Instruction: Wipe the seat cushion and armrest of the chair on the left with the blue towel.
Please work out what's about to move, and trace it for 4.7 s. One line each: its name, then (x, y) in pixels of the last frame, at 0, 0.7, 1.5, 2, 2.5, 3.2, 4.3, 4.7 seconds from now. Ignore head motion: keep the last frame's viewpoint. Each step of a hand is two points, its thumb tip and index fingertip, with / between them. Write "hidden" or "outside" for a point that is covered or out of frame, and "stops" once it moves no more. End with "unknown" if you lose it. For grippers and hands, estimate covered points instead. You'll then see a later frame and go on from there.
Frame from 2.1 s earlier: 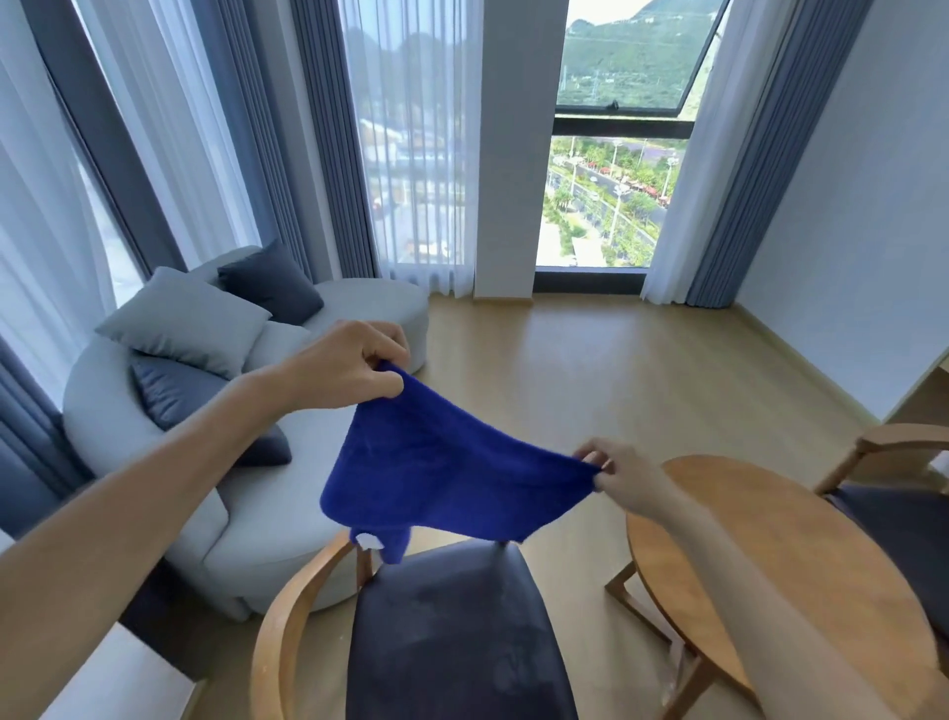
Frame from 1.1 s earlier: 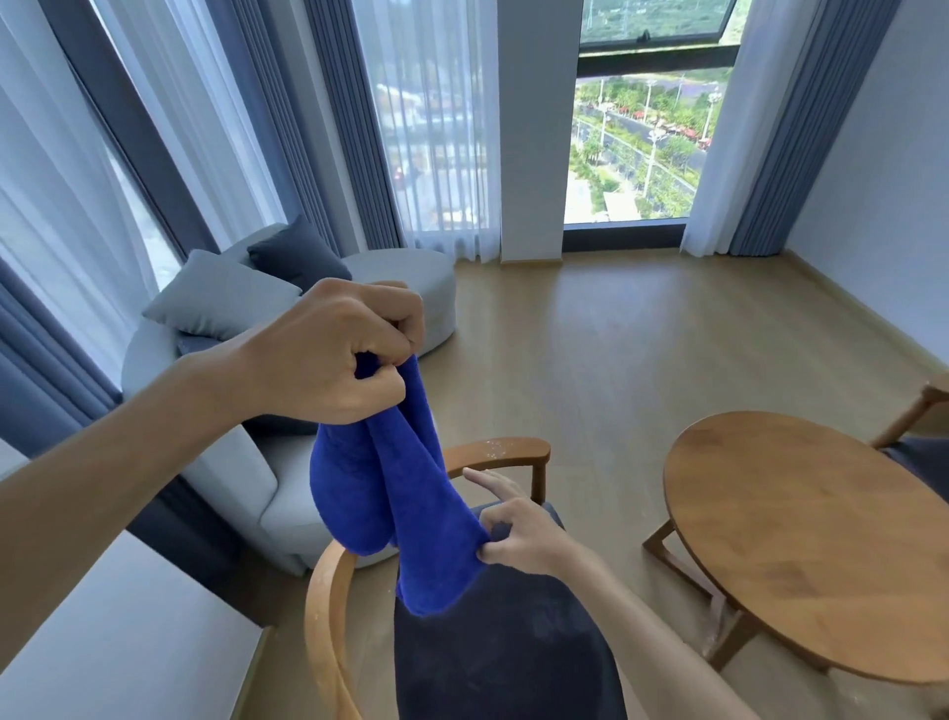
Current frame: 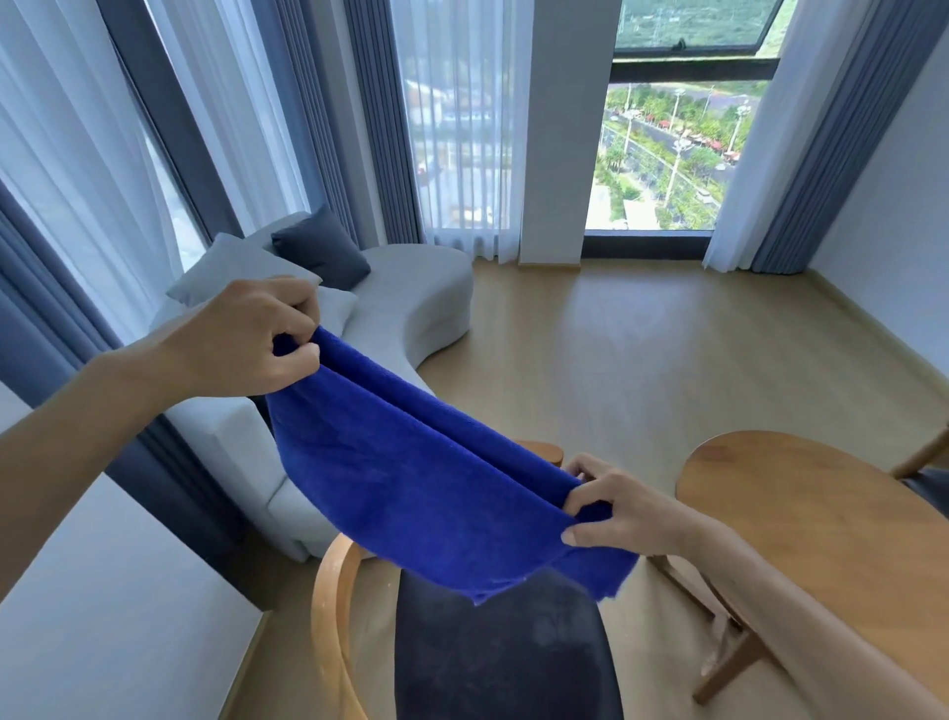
blue towel: (437, 482) (436, 459) (449, 440) (445, 427) (444, 422) (447, 406) (495, 511) (488, 475)
left hand: (313, 341)/(276, 359) (312, 351)/(278, 372) (299, 391)/(296, 387) (297, 377)/(297, 375) (302, 376)/(301, 370) (297, 370)/(288, 369) (465, 432)/(468, 447) (443, 448)/(455, 419)
right hand: (560, 532)/(563, 535) (581, 498)/(580, 502) (634, 446)/(634, 453) (631, 413)/(617, 421) (630, 401)/(608, 406) (624, 372)/(598, 361) (486, 434)/(478, 445) (506, 435)/(492, 425)

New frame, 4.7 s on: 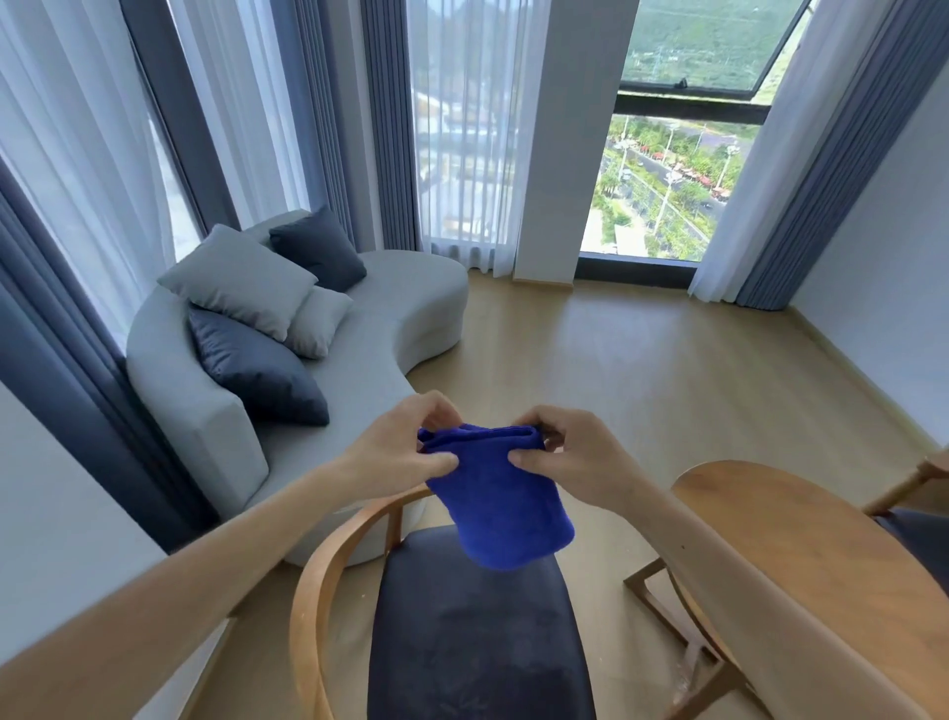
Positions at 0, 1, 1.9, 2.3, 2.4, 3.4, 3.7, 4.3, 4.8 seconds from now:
blue towel: (497, 493) (504, 489) (476, 566) (404, 651) (366, 675) outside outside outside outside
left hand: (452, 463)/(465, 434) (484, 425)/(468, 440) (500, 533)/(486, 507) (405, 651)/(391, 602) (363, 675)/(363, 624) (306, 682)/(313, 661) outside outside outside
right hand: (517, 453)/(504, 442) (520, 437)/(531, 438) (487, 551)/(492, 514) (434, 631)/(433, 613) (437, 646)/(433, 634) outside outside outside outside

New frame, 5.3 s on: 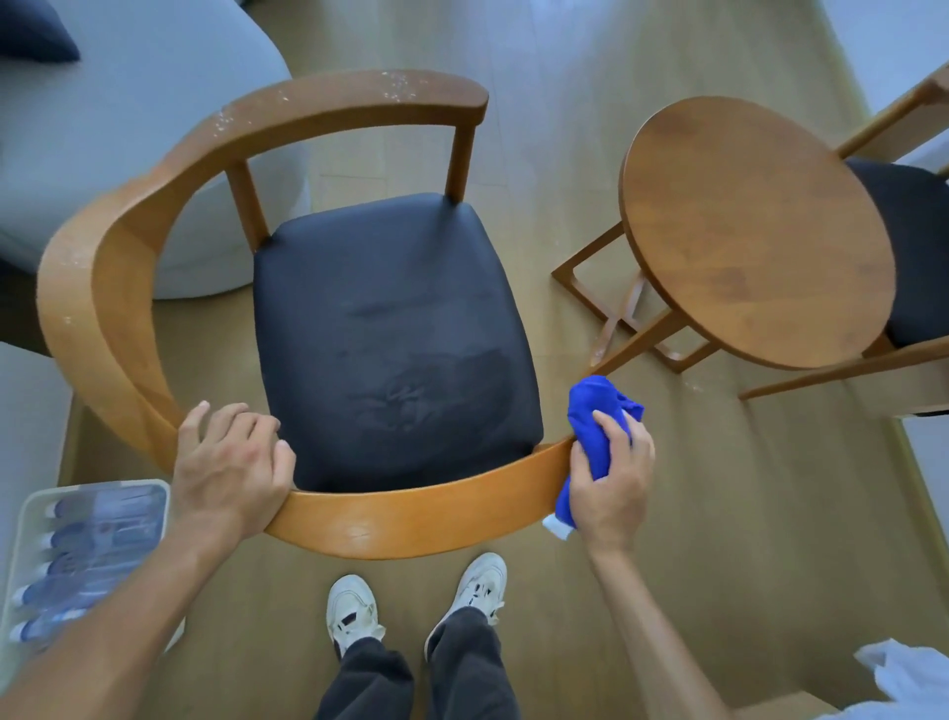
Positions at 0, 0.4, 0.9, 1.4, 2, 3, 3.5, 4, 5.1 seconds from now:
blue towel: (596, 442) (518, 474) (281, 530) (332, 517) (101, 345) (41, 273) (83, 238) (154, 156) (465, 87)
left hand: (277, 440)/(263, 443) (275, 441)/(262, 448) (295, 455)/(295, 422) (365, 516)/(365, 475) (151, 351)/(154, 324) outside outside (79, 203)/(51, 183) (156, 170)/(133, 154)
right hand: (577, 446)/(591, 417) (522, 487)/(520, 450) (291, 517)/(262, 473) (462, 459)/(465, 474) (319, 463)/(341, 491) outside/(52, 203) (65, 208)/outside (135, 164)/(128, 141) (438, 61)/(454, 48)

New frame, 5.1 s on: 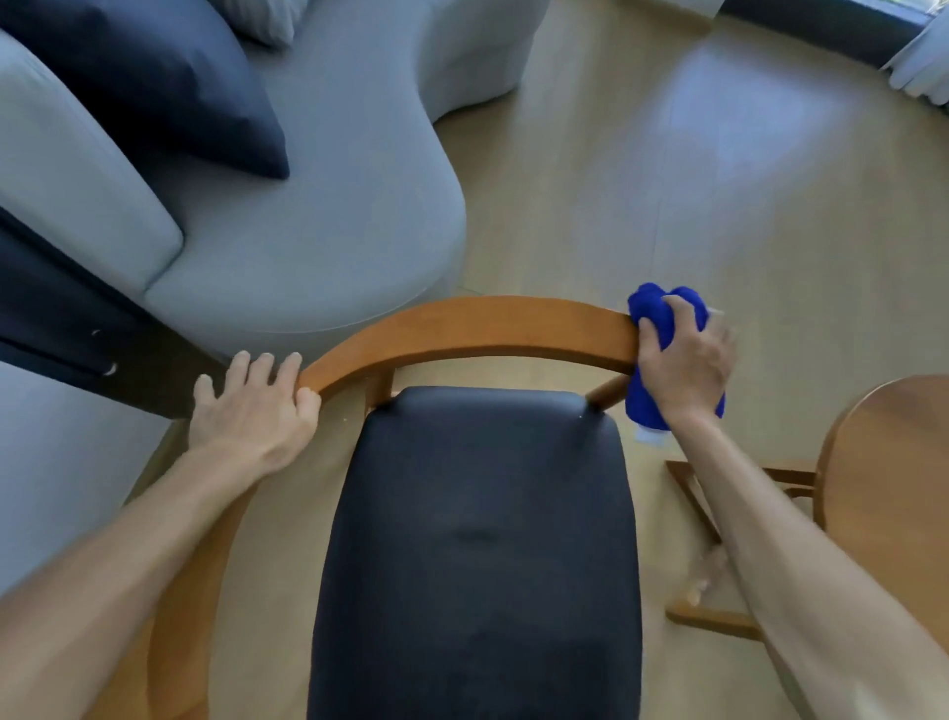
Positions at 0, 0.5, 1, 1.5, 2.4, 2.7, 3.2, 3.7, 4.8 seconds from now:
blue towel: (670, 353) (463, 314) (700, 434) (510, 417) (632, 507) (532, 427) (611, 485) (504, 441) (413, 449)
left hand: (300, 381)/(287, 345) (365, 346)/(340, 316) (365, 348)/(343, 333) (476, 313)/(452, 287) (478, 310)/(448, 296) (476, 310)/(449, 298) (479, 309)/(463, 278) (408, 345)/(388, 298) (409, 348)/(389, 302)
right hand: (648, 320)/(670, 304) (419, 316)/(435, 288) (715, 388)/(724, 376) (476, 421)/(501, 389) (645, 489)/(652, 475) (513, 415)/(529, 400) (599, 486)/(618, 459) (481, 431)/(501, 409) (379, 433)/(366, 411)

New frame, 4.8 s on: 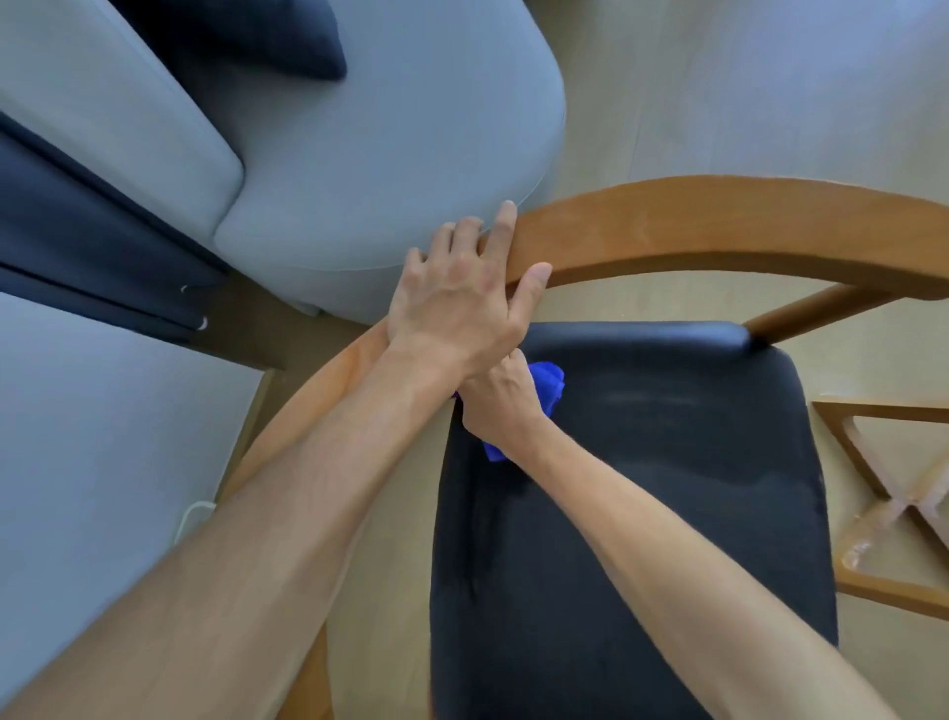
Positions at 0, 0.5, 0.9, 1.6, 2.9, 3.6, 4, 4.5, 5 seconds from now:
blue towel: (528, 401) (605, 511) (500, 665) (599, 637) (777, 560) (627, 670) (557, 625) outside (726, 630)
left hand: (536, 267)/(500, 207) (536, 262)/(497, 199) (536, 262)/(500, 200) (539, 264)/(501, 203) (541, 265)/(499, 202) (518, 289)/(499, 216) (440, 407)/(430, 317) (370, 646)/(329, 558) (376, 639)/(327, 561)
right hand: (485, 383)/(467, 357) (603, 500)/(567, 493) (501, 679)/(463, 667) (612, 628)/(567, 631) (799, 544)/(741, 517) (606, 696)/(589, 629) (551, 672)/(548, 591) outside (696, 630)/(679, 578)

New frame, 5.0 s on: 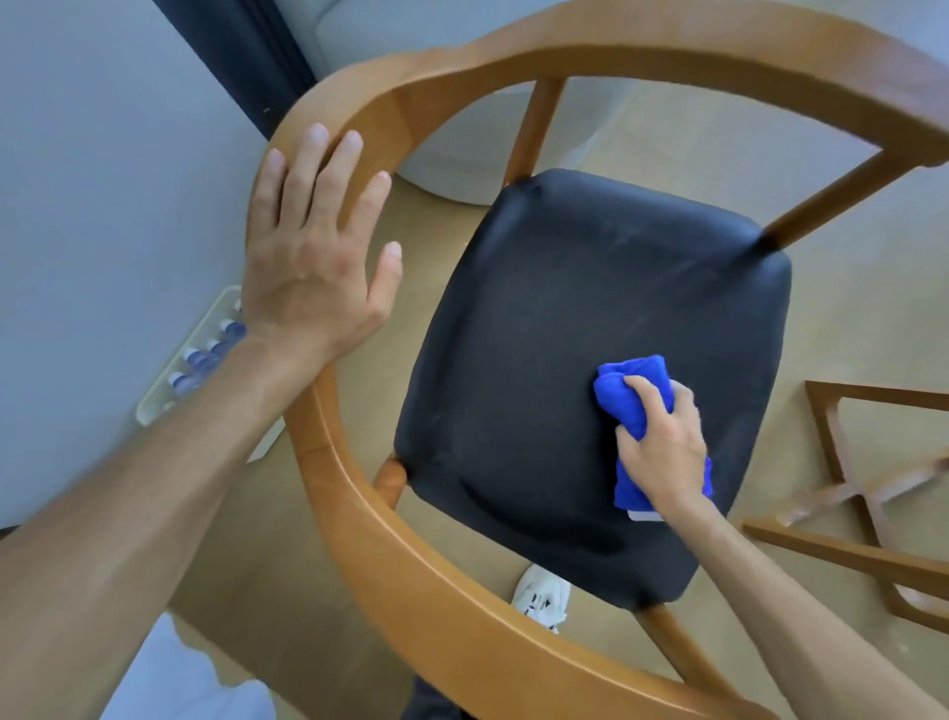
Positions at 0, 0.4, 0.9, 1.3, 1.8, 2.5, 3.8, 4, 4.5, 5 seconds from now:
blue towel: (648, 430) (461, 469) (750, 425) (674, 562) (544, 397) (606, 378) (579, 393) (574, 409) (693, 314) (657, 341)
left hand: (390, 231)/(370, 169) (382, 237)/(365, 171) (379, 238)/(362, 169) (381, 242)/(365, 171) (373, 242)/(358, 176) (376, 240)/(360, 173) (527, 315)/(530, 279) stops
right hand: (624, 428)/(624, 385) (454, 513)/(424, 488) (745, 434)/(736, 390) (688, 598)/(639, 573) (528, 400)/(519, 358) (584, 371)/(606, 321) (570, 403)/(593, 350) (573, 399)/(612, 385) (681, 352)/(709, 332) (609, 341)/(640, 299)

